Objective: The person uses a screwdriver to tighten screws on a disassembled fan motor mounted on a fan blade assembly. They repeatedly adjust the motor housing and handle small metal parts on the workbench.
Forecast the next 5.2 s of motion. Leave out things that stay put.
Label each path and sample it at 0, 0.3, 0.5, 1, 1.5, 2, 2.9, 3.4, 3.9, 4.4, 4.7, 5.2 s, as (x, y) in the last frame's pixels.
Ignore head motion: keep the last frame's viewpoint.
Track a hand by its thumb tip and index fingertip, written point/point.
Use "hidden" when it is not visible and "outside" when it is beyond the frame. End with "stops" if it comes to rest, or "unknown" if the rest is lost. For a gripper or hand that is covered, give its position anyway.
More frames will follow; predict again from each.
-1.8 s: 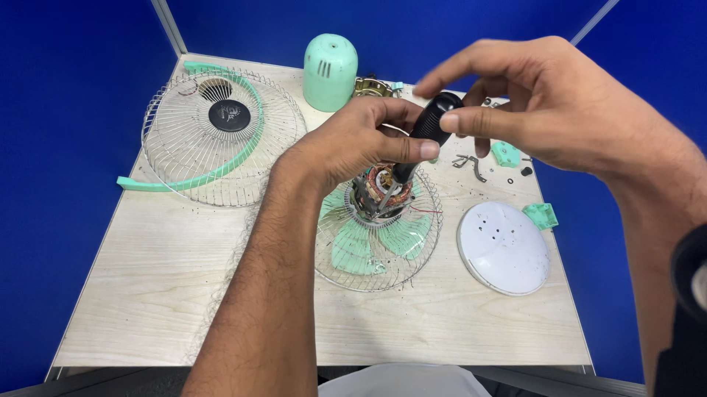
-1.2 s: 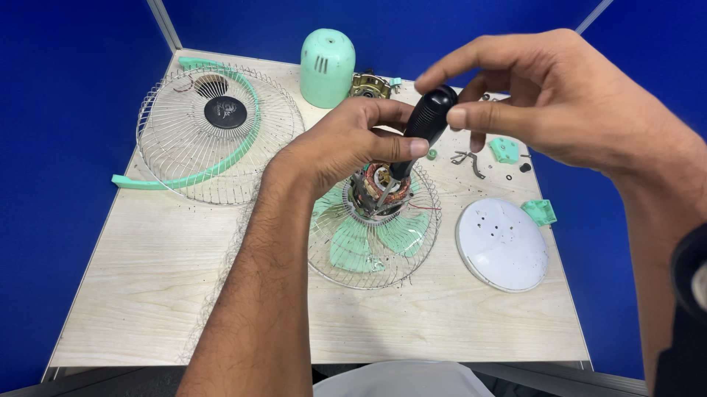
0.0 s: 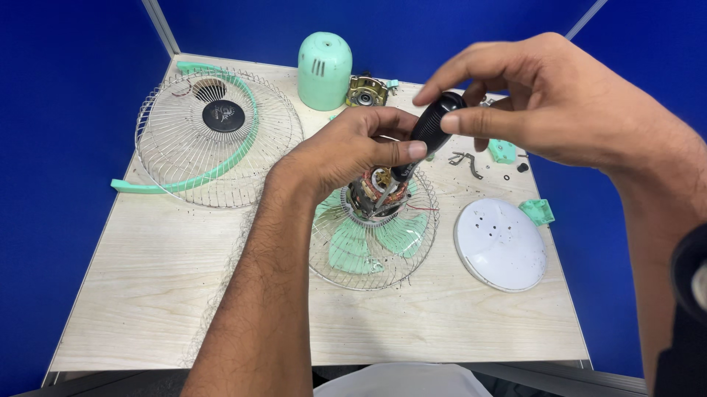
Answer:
black-handled screwdriver: (421, 140) (425, 143) (427, 138) (424, 140) (428, 141) (423, 138) (419, 138) (430, 141) (449, 117) (531, 108) (536, 148) (545, 154)
left hand: (431, 153)/(423, 133) (445, 170)/(425, 119) (444, 157)/(429, 130) (454, 170)/(432, 126) (438, 164)/(428, 130) (434, 155)/(425, 131) (446, 164)/(428, 131) (449, 178)/(436, 133) (380, 198)/(358, 142) (341, 178)/(333, 175) (372, 134)/(373, 133) (477, 161)/(476, 162)
right hand: (442, 129)/(427, 102) (436, 111)/(481, 115) (432, 89)/(457, 99) (430, 111)/(471, 116) (450, 125)/(453, 102) (441, 134)/(425, 105) (445, 135)/(421, 100) (418, 112)/(460, 117) (467, 94)/(462, 62) (560, 58)/(573, 60) (573, 121)/(568, 129) (569, 163)/(562, 167)

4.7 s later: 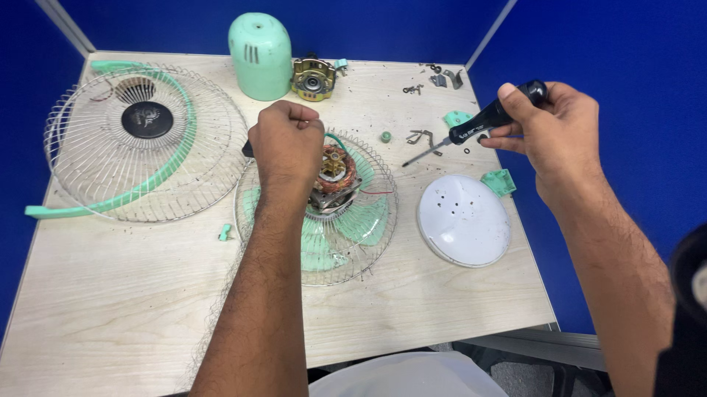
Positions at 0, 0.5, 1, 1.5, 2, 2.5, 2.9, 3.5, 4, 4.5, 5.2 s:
black-handled screwdriver: (481, 121) (493, 125) (464, 103) (460, 103) (478, 98) (511, 111) (511, 129) (508, 139) (506, 147) (509, 143) (522, 135)
small dark screw: hidden hidden hidden hidden hidden (420, 85) (426, 105) (435, 116) (431, 126) (442, 122) (449, 115)
left hand: (312, 124)/(313, 122) (426, 140)/(426, 141) (453, 170)/(444, 169) (452, 163)/(443, 166) (447, 159)/(439, 163) (406, 107)/(387, 113) (418, 106)/(419, 106) (428, 141)/(433, 141) (431, 136)/(426, 130) (433, 139)/(425, 124) (441, 150)/(430, 124)
right hand: (512, 90)/(509, 98) (516, 133)/(511, 137) (478, 115)/(479, 107) (471, 114)/(472, 105) (498, 110)/(494, 101) (567, 119)/(538, 109) (570, 136)/(538, 127) (561, 142)/(535, 139) (556, 150)/(531, 149) (557, 148)/(536, 143) (576, 140)/(553, 136)

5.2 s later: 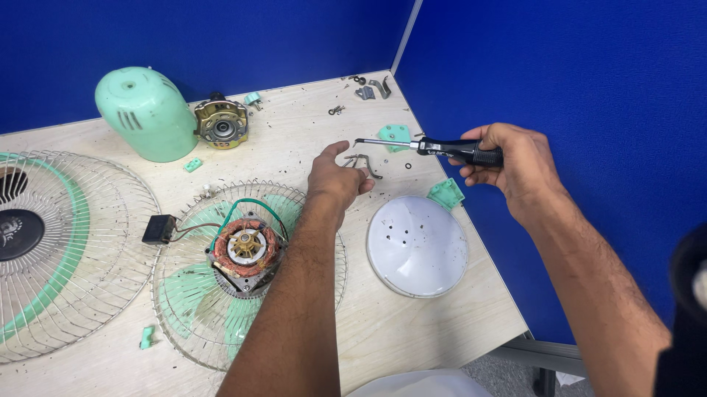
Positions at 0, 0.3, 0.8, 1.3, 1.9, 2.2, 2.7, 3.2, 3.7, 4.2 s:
black-handled screwdriver: (435, 148) (434, 151) (435, 156) (448, 148) (428, 133) (381, 132) (315, 145) (285, 167) (267, 174) (264, 174)
small dark screw: (357, 141) (353, 147) (355, 157) (369, 140) (312, 136) hidden hidden hidden hidden hidden
left hand: (360, 177)/(345, 148) (368, 174)/(353, 145) (360, 169)/(360, 168) (369, 151)/(374, 131) (303, 127)/(322, 131) (191, 126)/(220, 135) (153, 236)/(148, 227) (194, 233)/(198, 224) (190, 246)/(189, 236) (210, 277)/(205, 263)
right hand: (487, 146)/(466, 142) (486, 147)/(463, 143) (491, 151)/(466, 146) (500, 148)/(481, 140) (467, 131)/(462, 125) (437, 124)/(421, 120) (374, 125)/(366, 124) (326, 142)/(314, 131) (303, 147)/(293, 137) (300, 146)/(289, 135)

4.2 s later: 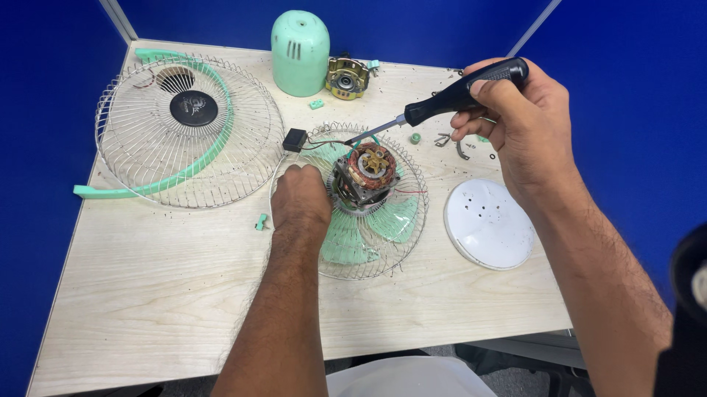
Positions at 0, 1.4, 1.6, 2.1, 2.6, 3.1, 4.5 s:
black-handled screwdriver: (437, 105) (424, 113) (425, 114) (426, 113) (426, 113) (440, 105) (394, 83)
left hand: (318, 199)/(315, 187) (310, 145)/(316, 147) (314, 145)/(323, 147) (319, 144)/(324, 147) (323, 145)/(327, 150) (311, 148)/(320, 156) (334, 174)/(332, 153)
right hand: (485, 86)/(473, 78) (478, 101)/(462, 90) (479, 101)/(463, 90) (479, 101)/(464, 86) (479, 106)/(463, 85) (493, 89)/(480, 75) (421, 62)/(409, 43)

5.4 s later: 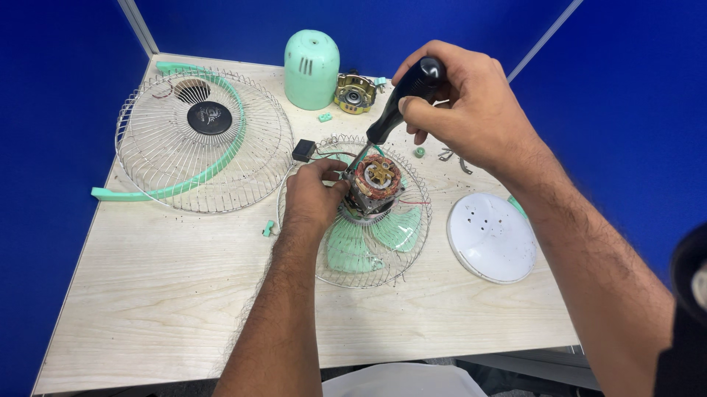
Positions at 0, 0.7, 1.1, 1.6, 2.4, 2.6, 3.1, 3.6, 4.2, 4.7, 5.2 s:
black-handled screwdriver: (391, 116) (380, 111) (373, 110) (368, 102) (373, 108) (376, 103) (393, 97) (388, 108) (389, 101) (389, 112) (390, 106)
left hand: (344, 186)/(342, 167) (348, 175)/(346, 168) (393, 145)/(362, 122) (386, 115)/(360, 98) (409, 109)/(376, 83) (401, 97)/(388, 76) (444, 125)/(416, 51) (422, 109)/(396, 64) (415, 101)/(390, 61) (419, 112)/(396, 84) (424, 118)/(396, 87)
right hand: (414, 107)/(404, 89) (372, 96)/(411, 82) (367, 89)/(400, 81) (382, 67)/(364, 38) (371, 80)/(405, 57) (396, 69)/(375, 51) (377, 59)/(373, 52) (401, 70)/(420, 65) (415, 77)/(388, 46) (390, 87)/(415, 54) (393, 74)/(424, 63)

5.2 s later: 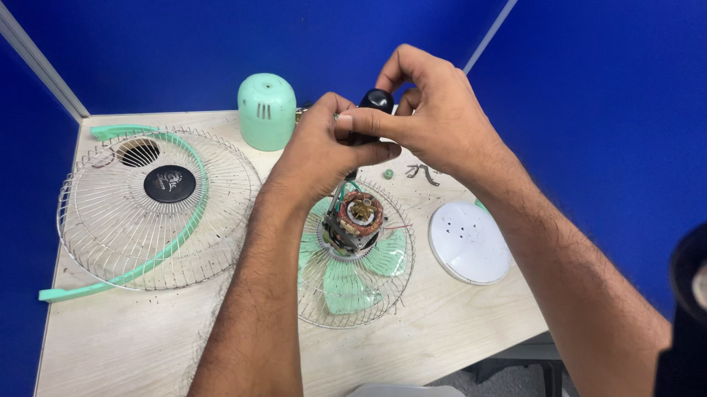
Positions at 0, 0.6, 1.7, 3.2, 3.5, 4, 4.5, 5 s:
black-handled screwdriver: (359, 147) (359, 157) (339, 153) (356, 161) (351, 151) (358, 148) (356, 153) (358, 157)
left hand: (394, 155)/(361, 126) (384, 157)/(359, 123) (362, 157)/(343, 127) (380, 181)/(376, 134) (332, 213)/(318, 180) (328, 227)/(322, 211) (329, 219)/(328, 214) (329, 225)/(329, 214)
right hand: (358, 119)/(385, 102) (357, 124)/(382, 102) (325, 131)/(340, 82) (315, 144)/(312, 107) (348, 133)/(346, 110) (364, 118)/(365, 100) (362, 122)/(364, 106) (348, 135)/(363, 112)

